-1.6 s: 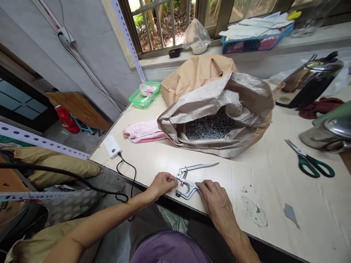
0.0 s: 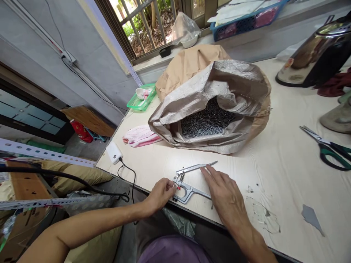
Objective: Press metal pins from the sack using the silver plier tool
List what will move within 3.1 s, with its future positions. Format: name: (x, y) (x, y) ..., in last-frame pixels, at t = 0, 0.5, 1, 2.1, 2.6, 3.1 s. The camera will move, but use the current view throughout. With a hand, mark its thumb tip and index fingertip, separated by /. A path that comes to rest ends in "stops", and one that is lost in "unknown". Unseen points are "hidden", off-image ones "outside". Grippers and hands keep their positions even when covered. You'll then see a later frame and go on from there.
left hand: (174, 190)/(173, 191) (184, 211)/(192, 211) (172, 188)/(171, 190) (171, 190)/(170, 192) (174, 189)/(169, 191) (178, 191)/(169, 194)
right hand: (211, 182)/(198, 168) (205, 160)/(202, 168) (195, 191)/(191, 185) (197, 192)/(191, 190) stops

